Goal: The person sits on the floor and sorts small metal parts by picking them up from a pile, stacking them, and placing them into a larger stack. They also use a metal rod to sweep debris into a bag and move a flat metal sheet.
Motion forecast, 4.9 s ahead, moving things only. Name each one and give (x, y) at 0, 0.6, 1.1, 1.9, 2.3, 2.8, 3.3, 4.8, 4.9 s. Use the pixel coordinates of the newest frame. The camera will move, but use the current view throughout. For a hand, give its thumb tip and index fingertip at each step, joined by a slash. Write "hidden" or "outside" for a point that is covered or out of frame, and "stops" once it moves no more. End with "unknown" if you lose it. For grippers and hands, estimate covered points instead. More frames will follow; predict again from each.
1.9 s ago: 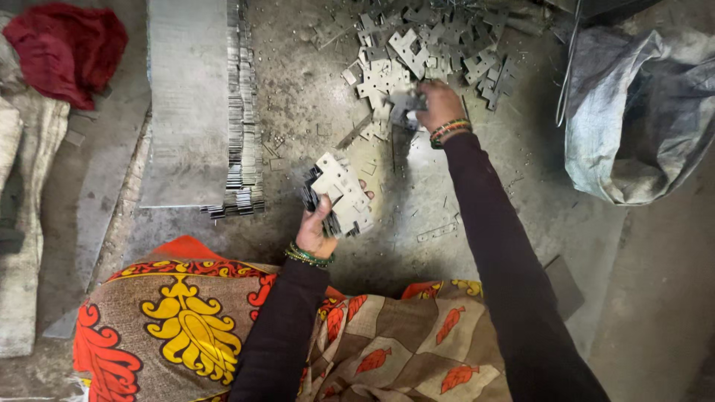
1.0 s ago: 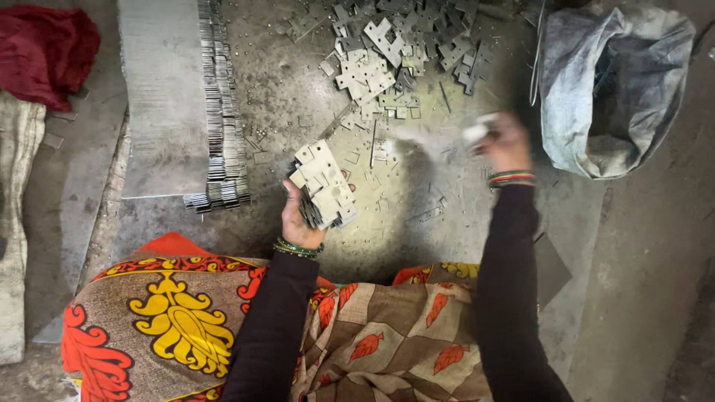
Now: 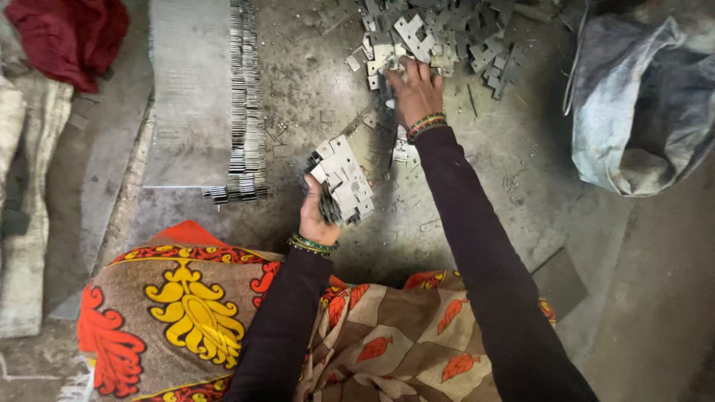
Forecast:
notched metal plate: (383, 69) (403, 131) hidden hidden hidden hidden hidden hidden hidden
notched metal plate: hidden hidden (400, 116) (399, 120) (393, 150) hidden hidden hidden hidden
right hand: (403, 90)/(387, 67) (417, 127)/(424, 126) (402, 132)/(415, 107) (406, 147)/(419, 125) (396, 156)/(401, 133) (409, 179)/(397, 158) (416, 113)/(449, 107) (405, 157)/(417, 148) (411, 153)/(418, 149)

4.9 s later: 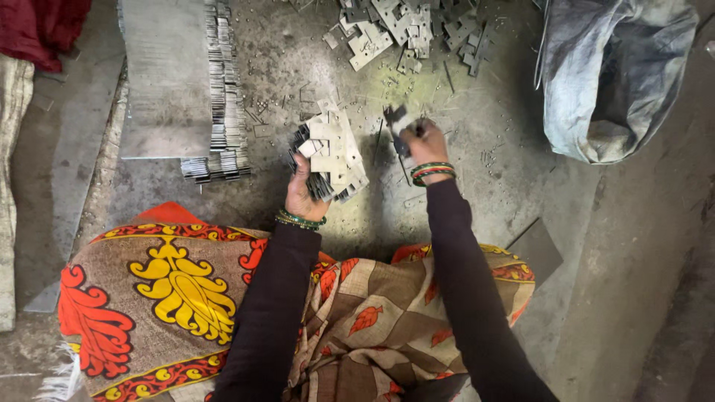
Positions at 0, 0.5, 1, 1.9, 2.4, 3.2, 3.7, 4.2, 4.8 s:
stack of notched metal plates: (330, 155) (319, 148) (315, 144) (289, 152) (291, 160) (313, 174) (335, 152) (317, 151) (334, 145)
notched metal plate: (395, 119) (414, 141) hidden hidden hidden hidden hidden hidden hidden
notched metal plate: hidden (389, 150) (373, 144) hidden hidden hidden hidden hidden hidden
left hand: (296, 156)/(318, 135) (285, 158)/(310, 132) (271, 163)/(297, 131) (241, 167)/(276, 128) (250, 166)/(280, 136) (305, 163)/(315, 145) (301, 145)/(338, 135) (315, 185)/(275, 116) (327, 177)/(316, 113)
right hand: (401, 131)/(407, 127) (398, 156)/(409, 139) (367, 163)/(373, 158) (384, 194)/(385, 193) (346, 196)/(349, 189) (340, 167)/(332, 151) (329, 189)/(359, 139) (335, 177)/(332, 128) (325, 171)/(360, 123)

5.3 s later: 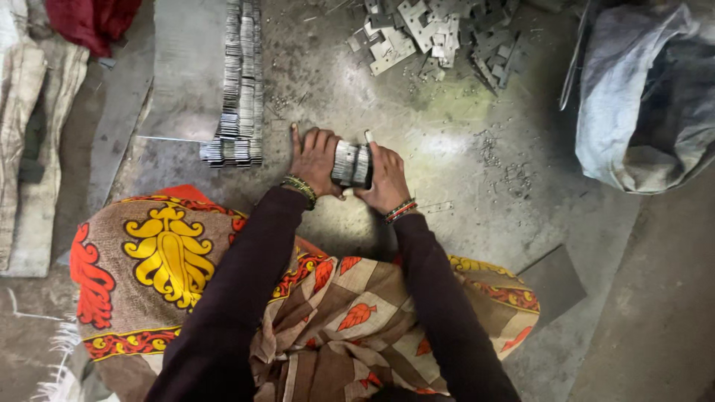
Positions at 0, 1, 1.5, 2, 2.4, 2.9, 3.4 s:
stack of notched metal plates: (352, 164) (193, 12) hidden hidden hidden hidden hidden
pile of loose metal plates: (438, 36) (438, 36) (438, 36) (438, 36) (456, 21) (445, 104) (426, 123)
left hand: (341, 200)/(335, 140) (208, 77)/outside (201, 62)/outside (216, 51)/outside (386, 181)/(395, 160) (382, 176)/(386, 158) (380, 164)/(383, 149)
right hand: (355, 192)/(371, 142) (215, 51)/outside unknown

